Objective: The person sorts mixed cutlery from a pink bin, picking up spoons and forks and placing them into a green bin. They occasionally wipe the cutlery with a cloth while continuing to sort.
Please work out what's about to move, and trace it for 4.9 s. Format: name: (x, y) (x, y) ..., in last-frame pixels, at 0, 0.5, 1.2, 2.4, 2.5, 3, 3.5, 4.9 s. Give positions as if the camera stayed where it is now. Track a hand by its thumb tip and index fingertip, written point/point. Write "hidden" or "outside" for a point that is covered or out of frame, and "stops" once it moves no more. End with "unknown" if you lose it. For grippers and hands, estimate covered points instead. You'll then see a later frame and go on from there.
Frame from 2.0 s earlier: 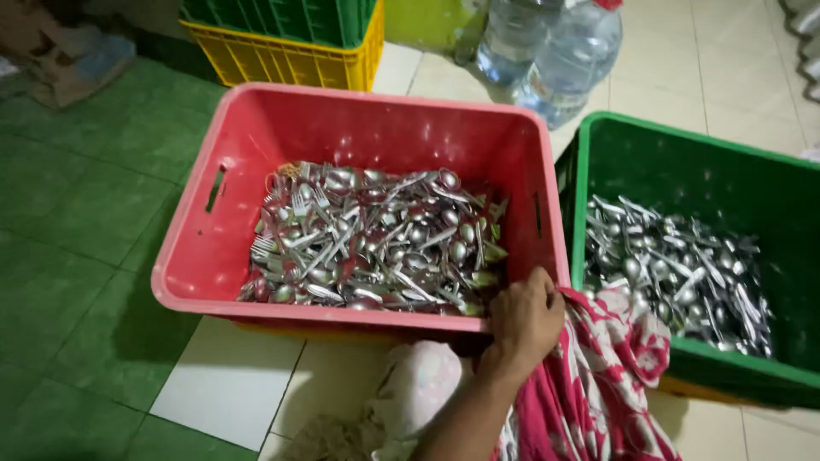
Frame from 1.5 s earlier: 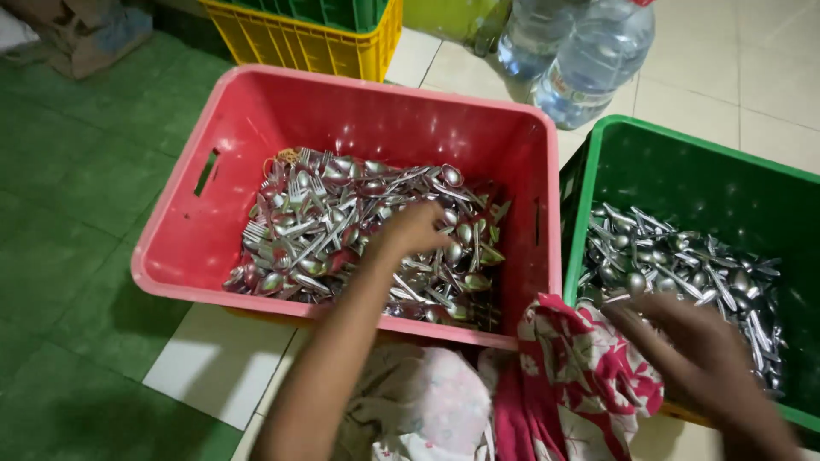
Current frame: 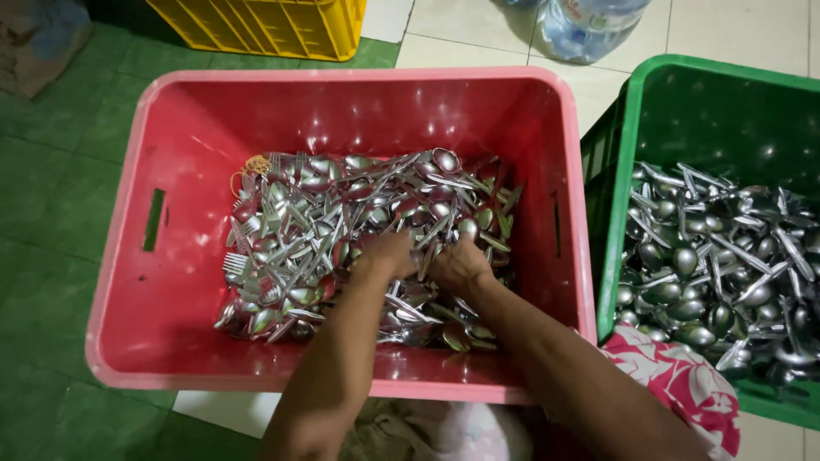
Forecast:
bunch of metal spoons: hidden (424, 196) (422, 202) (418, 218) (415, 218) (417, 225) (439, 218) (467, 203)
left hand: (412, 264)/(400, 249) (425, 262)/(409, 256) (434, 288)/(402, 282) (408, 268)/(397, 251) (407, 269)/(396, 257) (378, 244)/(373, 249) (424, 184)/(405, 173) (444, 193)/(419, 175)
right hand: (452, 266)/(452, 264) (432, 208)/(425, 203) (423, 208)/(410, 201) (421, 221)/(405, 215) (420, 223)/(406, 215) (421, 232)/(411, 217) (412, 208)/(401, 204) (471, 152)/(469, 121)

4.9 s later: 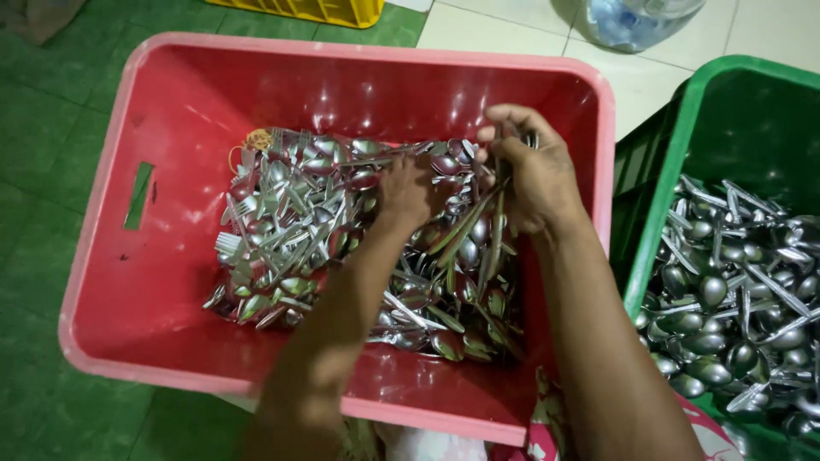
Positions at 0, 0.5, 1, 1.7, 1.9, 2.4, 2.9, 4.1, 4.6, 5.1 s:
bunch of metal spoons: (484, 205) (498, 208) (504, 210) (517, 232) (529, 211) (518, 195) (527, 201) (531, 176) (530, 186) (501, 189)
left hand: (459, 184)/(433, 160) (444, 201)/(441, 192) (430, 199)/(423, 193) (486, 203)/(556, 167) (498, 154)/(515, 69) (448, 199)/(434, 207) (446, 209)/(436, 205) (438, 147)/(423, 157) (434, 132)/(426, 132) (424, 116)/(437, 106)
right hand: (495, 147)/(495, 109) (494, 122)/(494, 108) (501, 130)/(503, 112) (498, 161)/(476, 153) (572, 98)/(530, 106) (535, 115)/(538, 84) (551, 101)/(541, 91) (561, 82)/(571, 86) (527, 95)/(536, 93) (493, 126)/(494, 81)

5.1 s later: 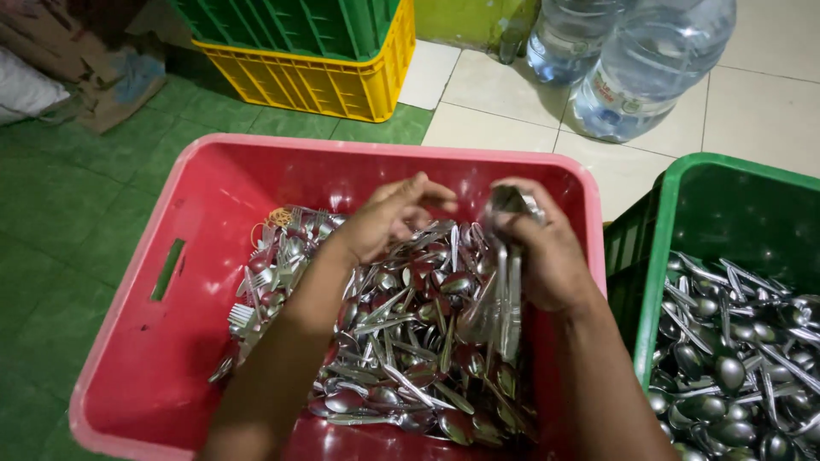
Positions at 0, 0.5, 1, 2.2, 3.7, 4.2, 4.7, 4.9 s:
bunch of metal spoons: (502, 275) (501, 279) (509, 287) (483, 306) (522, 269) (537, 248) (526, 253) (474, 298)
left hand: (435, 209)/(447, 200) (416, 255)/(405, 232) (406, 257)/(401, 246) (498, 275)/(501, 273) (474, 279)/(471, 296) (471, 321)/(476, 289) (424, 287)/(408, 276) (444, 291)/(421, 282)
right hand: (494, 223)/(494, 185) (508, 221)/(507, 178) (503, 210)/(501, 198) (490, 216)/(487, 229) (549, 204)/(554, 195) (555, 199)/(554, 197) (493, 239)/(497, 220) (466, 305)/(450, 287)

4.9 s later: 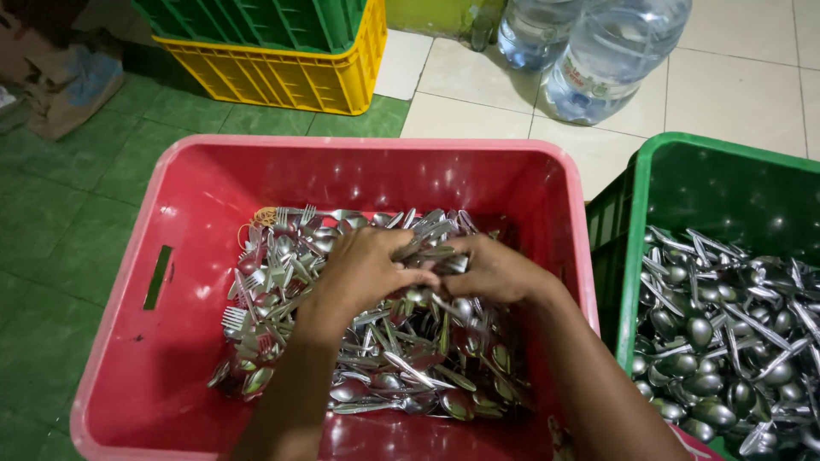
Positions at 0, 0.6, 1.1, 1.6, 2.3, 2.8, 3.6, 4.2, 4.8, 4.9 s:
bunch of metal spoons: (459, 282) (461, 295) (459, 286) (460, 282) (485, 248) (446, 294) (481, 250) (460, 266) (470, 260) (472, 257)
left hand: (430, 277)/(406, 270) (434, 221)/(417, 232) (386, 198)/(401, 218) (380, 201)/(392, 203) (380, 228)/(406, 233) (468, 256)/(454, 229) (421, 286)/(424, 266) (422, 230)/(417, 232) (402, 271)/(397, 263) (417, 265)/(412, 263)
right hand: (452, 289)/(435, 272) (434, 273)/(421, 239) (447, 239)/(434, 205) (463, 209)/(469, 216) (511, 203)/(517, 194) (446, 220)/(442, 213) (522, 191)/(508, 186) (433, 234)/(448, 210) (473, 205)/(478, 184) (473, 205)/(478, 184)

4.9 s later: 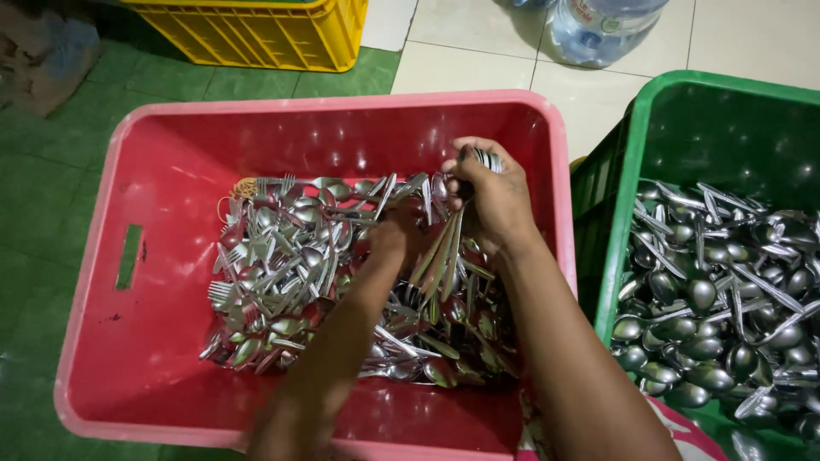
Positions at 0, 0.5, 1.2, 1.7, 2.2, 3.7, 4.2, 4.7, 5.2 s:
bunch of metal spoons: (456, 224) (461, 232) (398, 262) (412, 251) (436, 236) (456, 221) (439, 250) (444, 233) (445, 229)
left hand: (410, 230)/(407, 228) (393, 245)/(388, 252) (389, 291)/(375, 280) (397, 271)/(378, 264) (363, 227)/(372, 210) (370, 244)/(361, 230) (405, 205)/(406, 190) (366, 214)/(356, 197) (353, 191)/(356, 184)
right hand: (453, 165)/(458, 141) (450, 170)/(452, 151) (407, 286)/(388, 247) (411, 254)/(388, 233) (412, 226)/(412, 198) (461, 170)/(458, 140) (407, 231)/(412, 198) (445, 177)/(431, 144) (431, 184)/(421, 154)

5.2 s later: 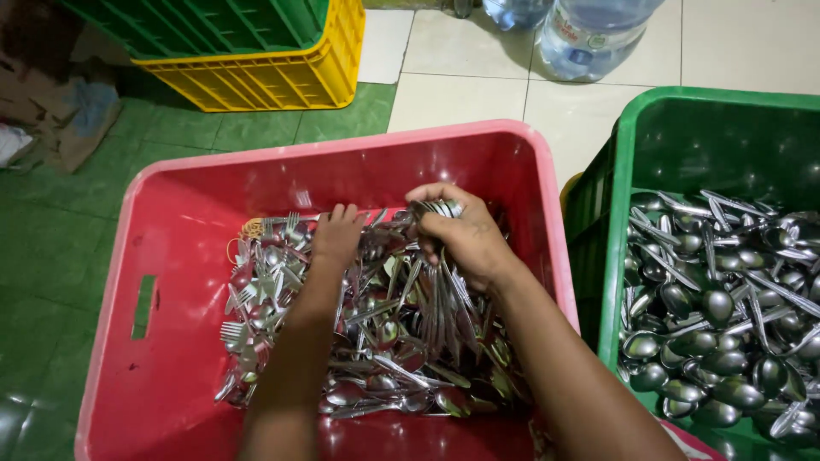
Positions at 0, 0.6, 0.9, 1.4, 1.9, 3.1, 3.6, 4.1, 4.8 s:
bunch of metal spoons: (438, 266) (438, 266) (426, 267) (475, 208) (476, 213) (437, 247) (449, 242) (453, 232) (444, 236)
left hand: (356, 227)/(359, 220) (331, 202)/(333, 214) (365, 199)/(365, 198) (401, 207)/(402, 208) (364, 198)/(391, 198) (357, 202)/(366, 207) (432, 224)/(420, 232) (445, 239)/(432, 238) (368, 226)/(392, 218)
right hand: (422, 225)/(412, 197) (409, 221)/(409, 199) (396, 236)/(404, 214) (473, 165)/(491, 158) (501, 167)/(516, 152) (438, 193)/(452, 188) (468, 175)/(475, 168) (469, 173)/(477, 161) (469, 168)/(474, 159)

